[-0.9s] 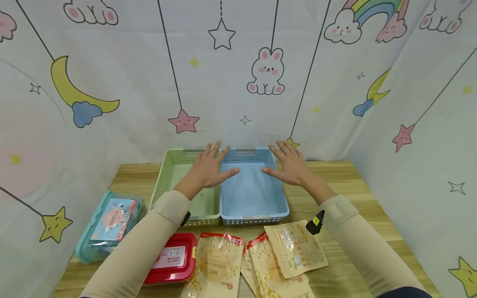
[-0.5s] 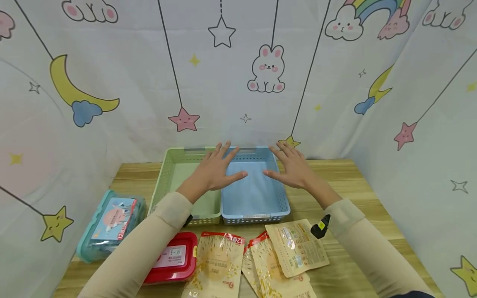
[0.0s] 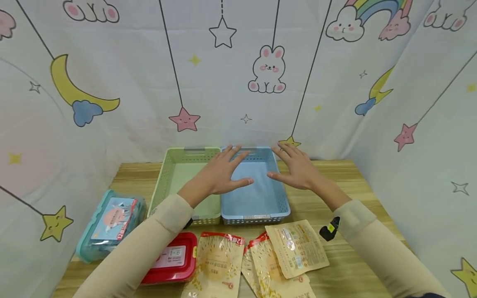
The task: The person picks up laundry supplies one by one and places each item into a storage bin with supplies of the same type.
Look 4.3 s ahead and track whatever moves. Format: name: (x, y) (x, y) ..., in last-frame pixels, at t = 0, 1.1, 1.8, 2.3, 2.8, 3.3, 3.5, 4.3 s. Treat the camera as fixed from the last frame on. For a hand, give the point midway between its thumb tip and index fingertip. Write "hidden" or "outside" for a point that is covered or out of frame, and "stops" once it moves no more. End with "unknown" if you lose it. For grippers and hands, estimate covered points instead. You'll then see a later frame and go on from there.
left hand: (247, 165) (262, 182) (264, 193) (270, 202) (271, 210) (279, 218) (277, 224) (272, 242)
right hand: (265, 160) (276, 178) (276, 190) (275, 203) (277, 214) (276, 225) (279, 234) (283, 261)

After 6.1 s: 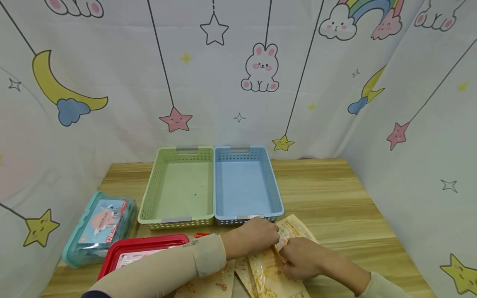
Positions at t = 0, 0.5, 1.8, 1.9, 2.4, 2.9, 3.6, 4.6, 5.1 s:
yellow laundry pouch with red stripe: (295, 237) (295, 236) (296, 235) (296, 234) (295, 230) (299, 222) (305, 223) (304, 214) (298, 203)
left hand: (265, 240) (265, 240) (267, 241) (268, 240) (271, 232) (275, 223) (272, 219) (276, 203) (272, 193)
right hand: (285, 263) (285, 262) (291, 256) (293, 253) (300, 239) (304, 219) (305, 210) (309, 200) (314, 191)

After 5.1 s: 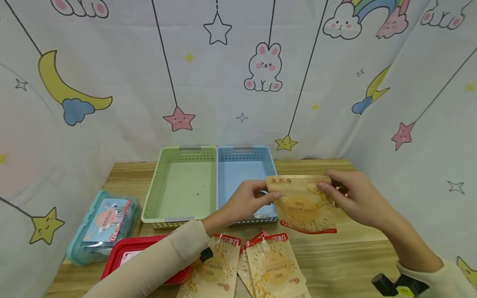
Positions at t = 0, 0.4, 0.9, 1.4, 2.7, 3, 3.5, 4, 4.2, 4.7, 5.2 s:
yellow laundry pouch with red stripe: (302, 204) (297, 199) (291, 189) (288, 187) (261, 152) (256, 147) (249, 148) stops
left hand: (276, 193) (274, 186) (266, 181) (265, 176) (243, 150) (240, 147) (232, 143) (229, 144) (228, 143) (228, 141) (228, 138)
right hand: (317, 191) (315, 187) (309, 184) (305, 177) (276, 148) (271, 144) (264, 143) (260, 142) stops

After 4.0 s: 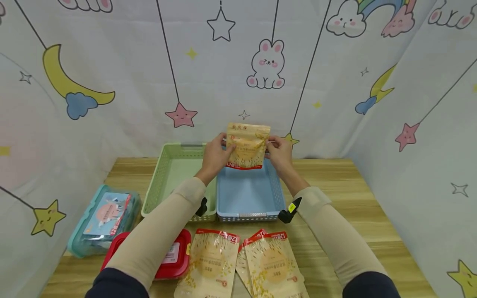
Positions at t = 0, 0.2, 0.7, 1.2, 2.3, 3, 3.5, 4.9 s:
left hand: (230, 142) (229, 141) (229, 138) (230, 136) (228, 140) (224, 136) (223, 132) (232, 124)

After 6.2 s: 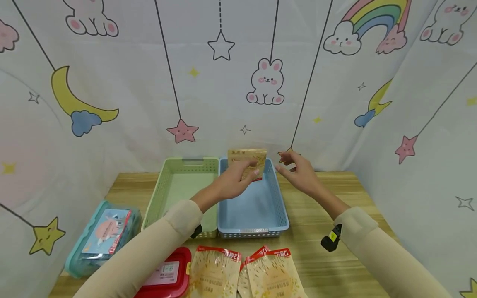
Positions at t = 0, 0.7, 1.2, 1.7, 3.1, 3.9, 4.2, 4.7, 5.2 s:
left hand: (255, 166) (262, 189) (264, 204) (266, 216) (273, 278) (271, 297) stops
right hand: (273, 161) (278, 177) (277, 192) (278, 205) (281, 259) (292, 291) outside outside outside

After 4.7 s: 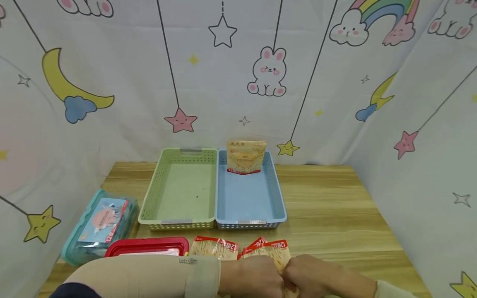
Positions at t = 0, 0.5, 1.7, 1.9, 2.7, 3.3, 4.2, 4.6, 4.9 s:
yellow laundry pouch with red stripe: (275, 276) (275, 276) (278, 262) (279, 259) (278, 248) (277, 238) (277, 233) (278, 227) (276, 224)
left hand: (263, 287) (265, 289) (263, 280) (262, 274) (261, 259) (258, 237) (259, 224) (261, 215) (259, 210)
right hand: (288, 292) (284, 293) (289, 287) (291, 281) (287, 267) (281, 245) (281, 227) (282, 220) (284, 216)

